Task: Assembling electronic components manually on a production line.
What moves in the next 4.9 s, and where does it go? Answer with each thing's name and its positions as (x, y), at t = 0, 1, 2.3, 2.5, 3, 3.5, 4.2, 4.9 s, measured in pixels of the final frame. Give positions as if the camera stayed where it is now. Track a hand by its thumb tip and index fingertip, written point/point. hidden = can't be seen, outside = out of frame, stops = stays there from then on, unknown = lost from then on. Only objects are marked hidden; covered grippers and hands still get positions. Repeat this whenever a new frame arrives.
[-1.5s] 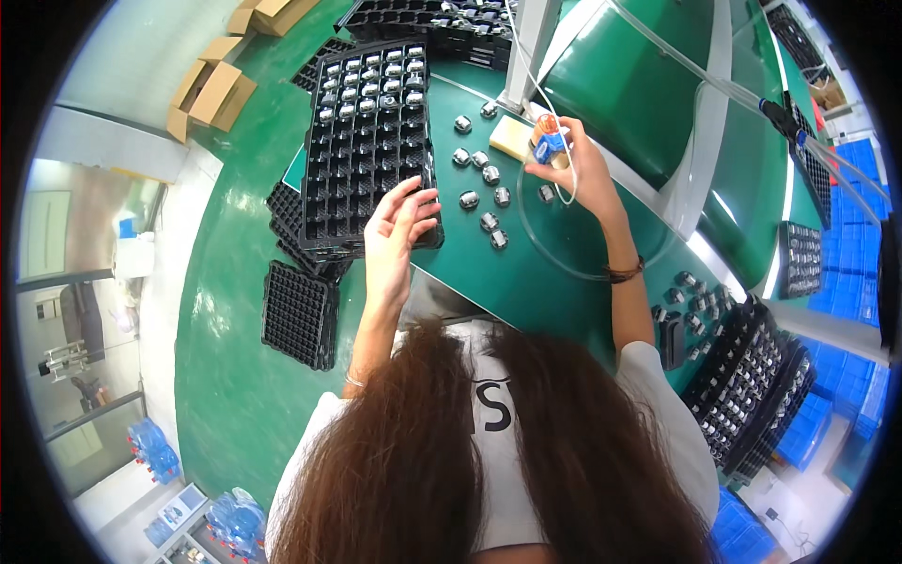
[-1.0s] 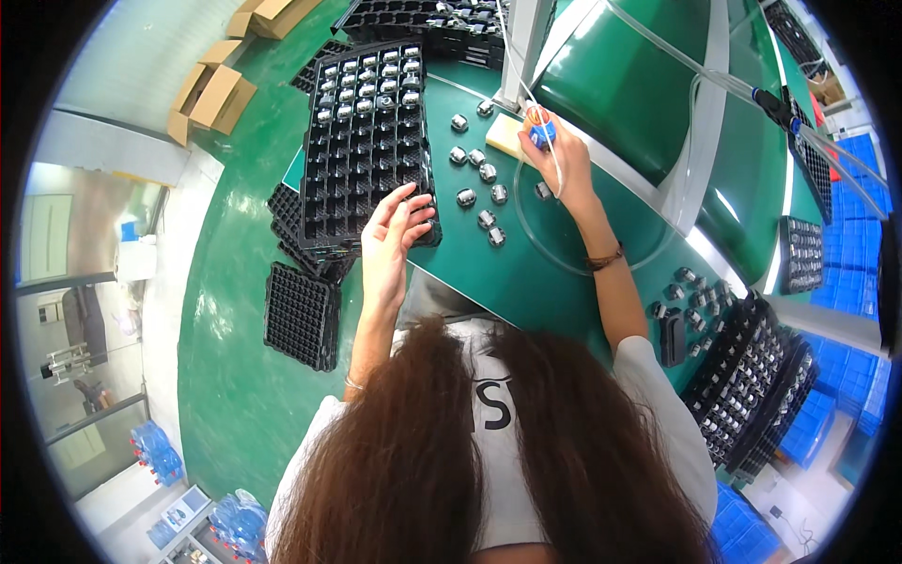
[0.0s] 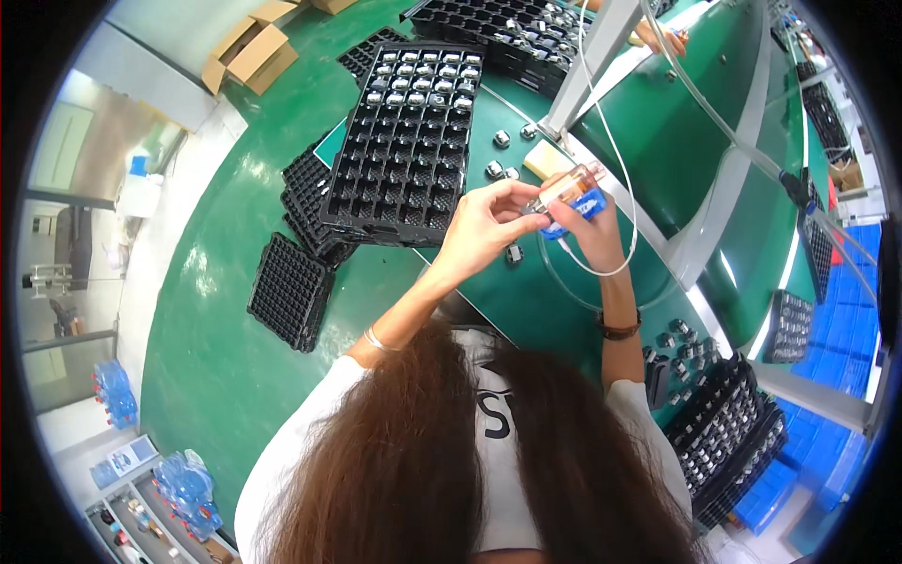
blue and orange wired test tool: (572, 200) (730, 440) (623, 201) (613, 212) (598, 227) (590, 176) (582, 165) (576, 164)
small black and silver component: (536, 209) hidden (566, 205) (562, 215) (553, 221) hidden hidden hidden
left hand: (542, 218)/(537, 195) (518, 113)/(511, 99) (568, 206)/(555, 156) (567, 227)/(560, 172) (563, 236)/(556, 154) (501, 195)/(493, 163) (449, 174)/(451, 152) (434, 109)/(440, 96)
right hand: (552, 205)/(548, 186) (769, 486)/(766, 486) (632, 188)/(621, 166) (613, 199)/(597, 182) (590, 223)/(575, 201) (575, 170)/(582, 170) (566, 166)/(576, 162) (559, 165)/(574, 160)

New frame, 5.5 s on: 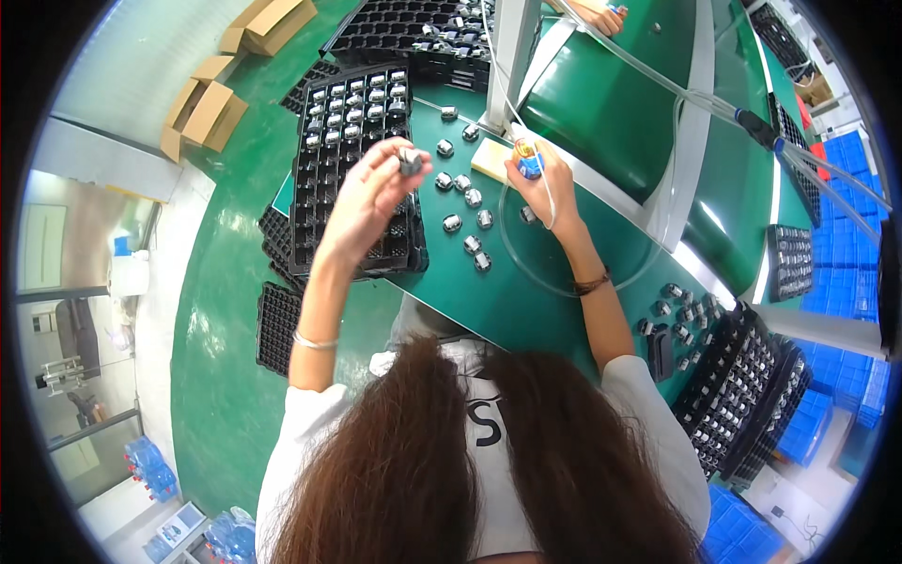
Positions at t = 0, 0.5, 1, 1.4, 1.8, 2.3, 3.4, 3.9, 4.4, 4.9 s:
blue and orange wired test tool: (528, 161) (633, 106) (562, 164) (528, 197) (536, 187) (529, 153) (526, 152) (636, 114) (558, 174) (537, 199)
small black and silver component: (410, 161) (463, 220) (485, 195) (491, 203) (493, 195) hidden hidden hidden (621, 104) (621, 104)
small black and silver component: (352, 133) (352, 133) (352, 133) (352, 133) (352, 133) (352, 133) (343, 128) (427, 181) (499, 193) (507, 211)
left hand: (396, 155)/(412, 145) (446, 219)/(463, 206) (480, 197)/(489, 184) (494, 208)/(496, 193) (493, 208)/(486, 183) (384, 164)/(388, 148) (347, 131)/(345, 122) (412, 176)/(425, 168) (494, 199)/(501, 180) (503, 220)/(505, 198)
right hand: (510, 164)/(526, 152) (618, 101)/(631, 102) (566, 142)/(551, 145) (523, 185)/(507, 185) (531, 171)/(519, 171) (511, 154)/(523, 152) (508, 157)/(522, 150) (621, 108)/(634, 111) (559, 150)/(546, 154) (530, 182)/(516, 185)

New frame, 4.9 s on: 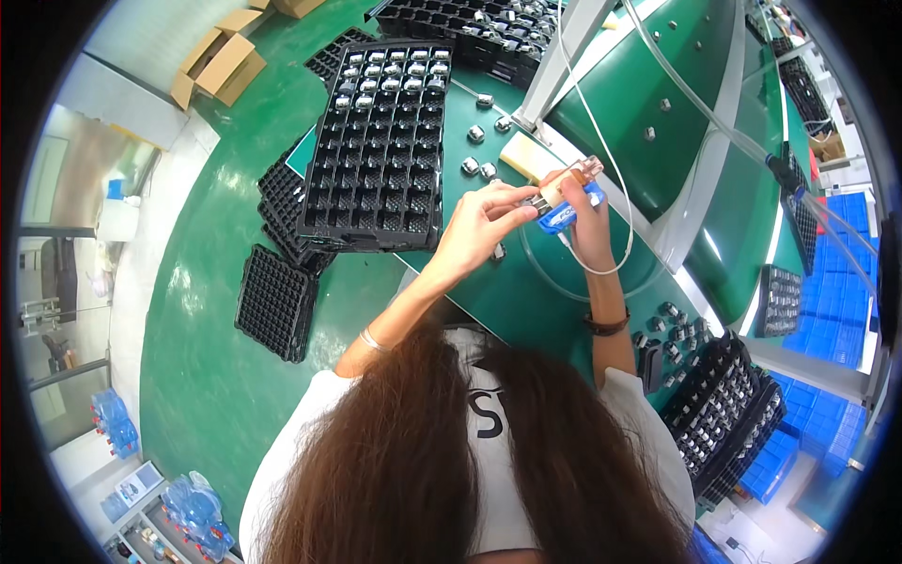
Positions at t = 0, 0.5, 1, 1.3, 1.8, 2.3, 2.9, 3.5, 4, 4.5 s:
blue and orange wired test tool: (569, 199) (574, 180) (563, 152) (554, 154) (559, 153) (558, 158) (657, 133) (577, 188) (565, 181) (558, 152)
small black and silver component: (538, 204) (539, 183) hidden hidden hidden hidden hidden (657, 126) stops
small black and silver component: (364, 102) (364, 102) (364, 102) (362, 98) (358, 98) (406, 133) (496, 198) (533, 193) (534, 182) hidden
left hand: (533, 213)/(537, 192) (524, 206)/(506, 158) (392, 123)/(396, 106) (361, 100)/(366, 86) (363, 102)/(364, 93) (395, 121)/(399, 122) (479, 186)/(500, 184) (523, 195)/(528, 182) (506, 193)/(499, 164) (336, 108)/(334, 98)
right hand: (566, 181)/(551, 181) (565, 169)/(558, 169) (543, 151)/(554, 153) (542, 173)/(574, 146) (538, 158)/(556, 146) (535, 182)/(567, 145) (643, 123)/(656, 125) (579, 169)/(565, 166) (554, 168)/(550, 165) (535, 168)/(563, 146)

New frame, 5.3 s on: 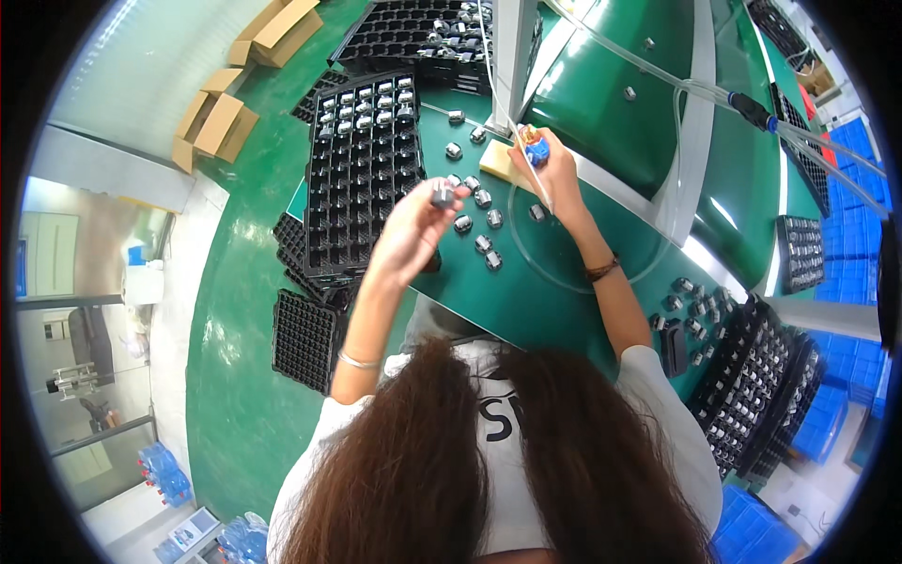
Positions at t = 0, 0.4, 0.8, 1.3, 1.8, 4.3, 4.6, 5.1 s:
blue and orange wired test tool: (536, 148) (540, 150) (633, 109) (556, 175) (533, 194) (527, 155) stops
small black and silver component: (443, 195) (476, 219) (477, 221) (511, 197) (504, 199) hidden hidden hidden
left hand: (428, 183)/(444, 184) (459, 213)/(475, 206) (465, 223)/(474, 210) (499, 201)/(506, 192) (497, 205)/(501, 195) unknown
right hand: (507, 158)/(530, 138) (521, 153)/(537, 144) (618, 103)/(632, 104) (555, 154)/(543, 153) (524, 184)/(515, 182) (619, 374)/(634, 356) (606, 173)/(592, 164) (606, 239)/(595, 233)

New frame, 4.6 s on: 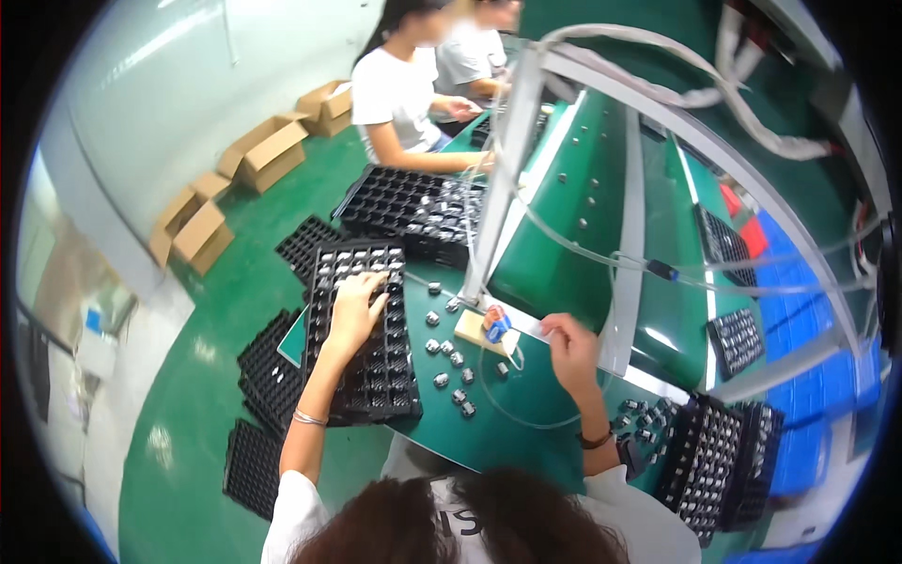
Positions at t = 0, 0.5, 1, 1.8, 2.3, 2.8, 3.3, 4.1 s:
blue and orange wired test tool: (495, 323) (495, 323) (495, 323) (575, 269) (581, 276) (504, 353) (499, 363) (494, 325)
small black and silver component: hidden (376, 278) (393, 279) (460, 371) (461, 373) (479, 357) (475, 368) hidden
left hand: (384, 295)/(385, 275) (376, 287)/(378, 280) (380, 280)/(380, 283) (451, 369)/(461, 361) (453, 374)/(461, 367) (469, 364)/(471, 352) (473, 378)/(472, 363) (357, 284)/(354, 280)
right hand: (558, 332)/(548, 326) (559, 381)/(550, 377) (542, 353)/(543, 341) (562, 268)/(572, 264) (569, 270)/(581, 265) (504, 341)/(494, 338) (488, 360)/(479, 356) (482, 324)/(493, 321)

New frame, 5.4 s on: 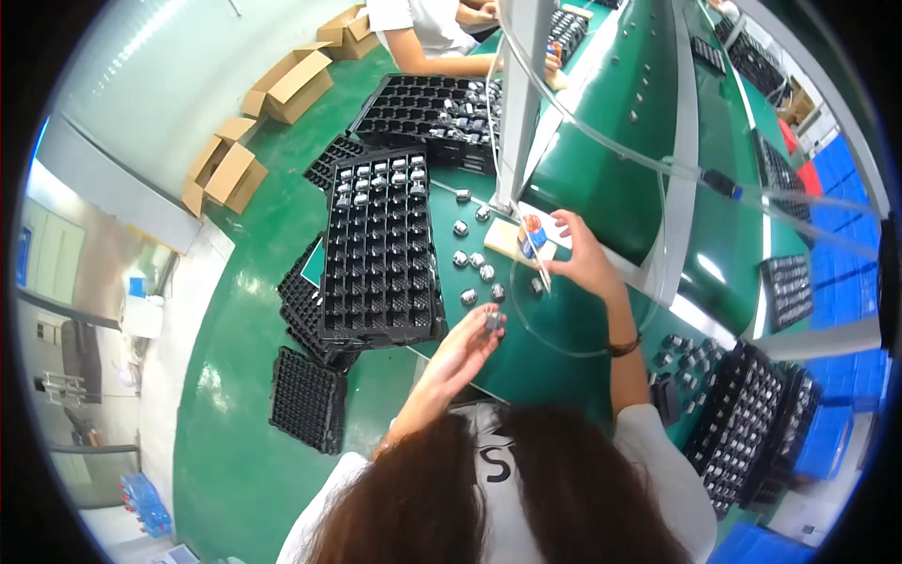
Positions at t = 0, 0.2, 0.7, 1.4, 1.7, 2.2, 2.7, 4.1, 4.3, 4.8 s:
blue and orange wired test tool: (531, 235) (531, 240) (541, 237) (485, 245) (485, 245) (485, 245) (485, 245) (485, 245) (485, 245) (493, 239)
small black and silver component: (492, 321) (494, 335) (513, 316) (434, 339) (89, 438) hidden hidden hidden (308, 280) (448, 332)
left hand: (477, 315)/(489, 308) (482, 329)/(496, 320) (499, 309)/(518, 301) (418, 329)/(425, 335) (144, 454)/(94, 401) (133, 412)/(82, 356) (100, 391)/(52, 335) (169, 381)/(121, 292) (302, 292)/(297, 237) (439, 325)/(455, 317)
right hand: (541, 267)/(553, 219) (512, 260)/(535, 217) (528, 238)/(538, 226) (609, 275)/(624, 255) (517, 506)/(556, 517) unknown

